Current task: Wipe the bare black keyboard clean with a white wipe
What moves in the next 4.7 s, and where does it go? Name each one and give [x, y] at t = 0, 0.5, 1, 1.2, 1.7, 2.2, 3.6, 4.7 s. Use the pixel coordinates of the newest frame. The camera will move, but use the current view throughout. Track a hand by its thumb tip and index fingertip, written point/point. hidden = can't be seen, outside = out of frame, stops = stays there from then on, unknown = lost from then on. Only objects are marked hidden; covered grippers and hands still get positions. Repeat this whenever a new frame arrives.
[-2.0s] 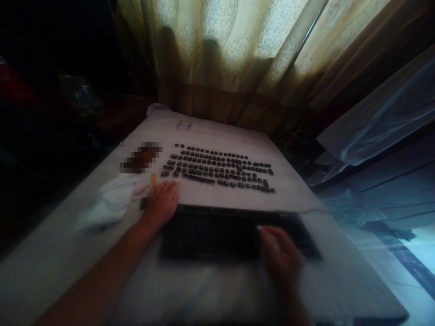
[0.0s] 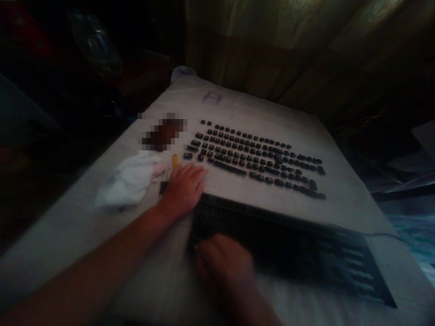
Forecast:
small white cotton swab: [196, 248] [201, 246] [206, 244] [209, 243] [210, 251] [208, 251] [208, 251] [220, 255]
right hand: [207, 247]/[199, 260] [205, 245]/[199, 260] [204, 245]/[197, 261] [215, 244]/[207, 250] [217, 252]/[210, 258] [215, 250]/[209, 261] [216, 248]/[209, 260] [227, 254]/[221, 262]

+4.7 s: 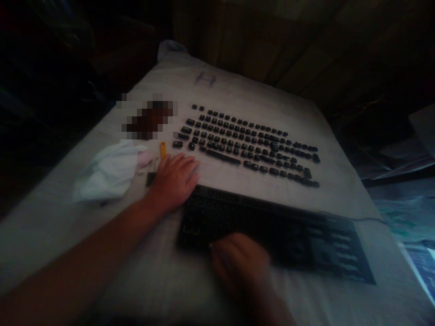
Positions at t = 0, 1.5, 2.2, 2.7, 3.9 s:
small white cotton swab: [212, 246] [211, 246] [212, 246] [212, 245] [247, 253]
right hand: [219, 246]/[213, 254] [219, 245]/[213, 255] [220, 244]/[213, 253] [220, 243]/[213, 253] [256, 253]/[247, 259]

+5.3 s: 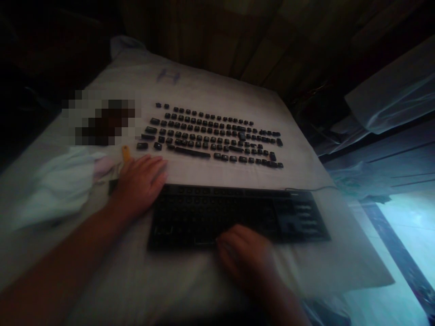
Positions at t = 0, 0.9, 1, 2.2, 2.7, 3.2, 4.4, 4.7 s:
small white cotton swab: [218, 241] [219, 239] [219, 241] [265, 241] [256, 242] [253, 241] [252, 240] [307, 227]
right hand: [225, 238]/[219, 246] [226, 238]/[219, 246] [226, 239]/[219, 247] [270, 240]/[266, 246] [259, 239]/[251, 244] [257, 237]/[249, 242] [257, 238]/[248, 244] [304, 225]/[296, 226]

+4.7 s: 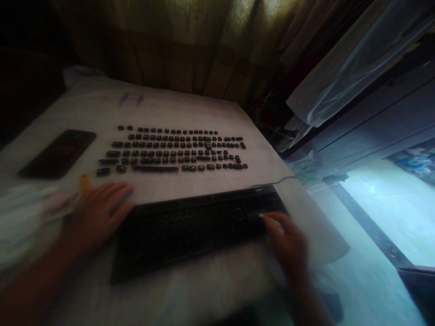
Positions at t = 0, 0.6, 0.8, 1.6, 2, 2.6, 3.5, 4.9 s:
small white cotton swab: [268, 219] [255, 229] [240, 237] [211, 240] [211, 240] [211, 239] [227, 238] [221, 236]
black keyboard without keycaps: [203, 227] [193, 226] [190, 227] stops
left hand: [127, 202]/[129, 188] [112, 196]/[116, 183] [105, 192]/[105, 183] [106, 191]/[109, 183] [106, 190]/[106, 184] [106, 190]/[107, 184] [107, 190]/[106, 184] [107, 190]/[111, 184]
right hand: [265, 218]/[261, 221] [256, 226]/[251, 230] [242, 234]/[236, 238] [219, 238]/[214, 245] [218, 237]/[213, 245] [219, 236]/[213, 245] [231, 235]/[225, 240] [228, 234]/[222, 239]

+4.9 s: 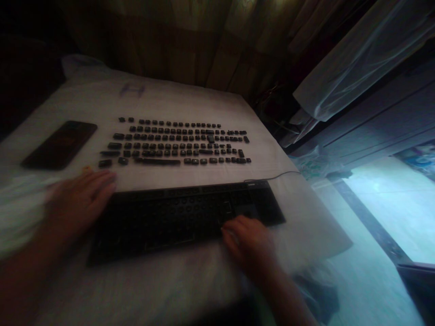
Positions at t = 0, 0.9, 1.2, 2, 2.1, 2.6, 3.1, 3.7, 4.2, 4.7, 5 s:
small white cotton swab: [224, 229] [245, 228] [239, 229] [235, 229] [235, 229] [234, 228] [254, 220] [245, 225] stops
right hand: [230, 227]/[224, 232] [248, 225]/[241, 229] [244, 226]/[237, 231] [241, 226]/[234, 232] [240, 226]/[233, 231] [239, 226]/[233, 231] [260, 219]/[254, 222] [250, 223]/[243, 227] stops

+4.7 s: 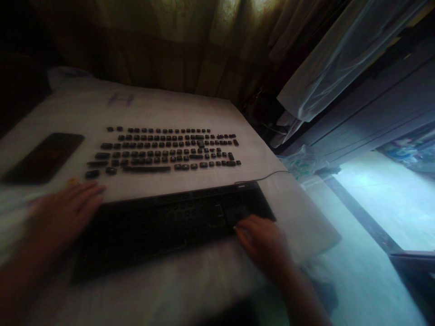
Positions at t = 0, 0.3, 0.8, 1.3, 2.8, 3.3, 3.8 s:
small white cotton swab: [237, 228] [235, 226] [248, 224] [242, 225] [264, 219] [261, 221] [258, 222]
right hand: [242, 226]/[237, 230] [240, 225]/[234, 231] [254, 222]/[248, 225] [247, 223]/[242, 228] [269, 219]/[263, 220] [266, 220]/[260, 222] [264, 222]/[256, 223]

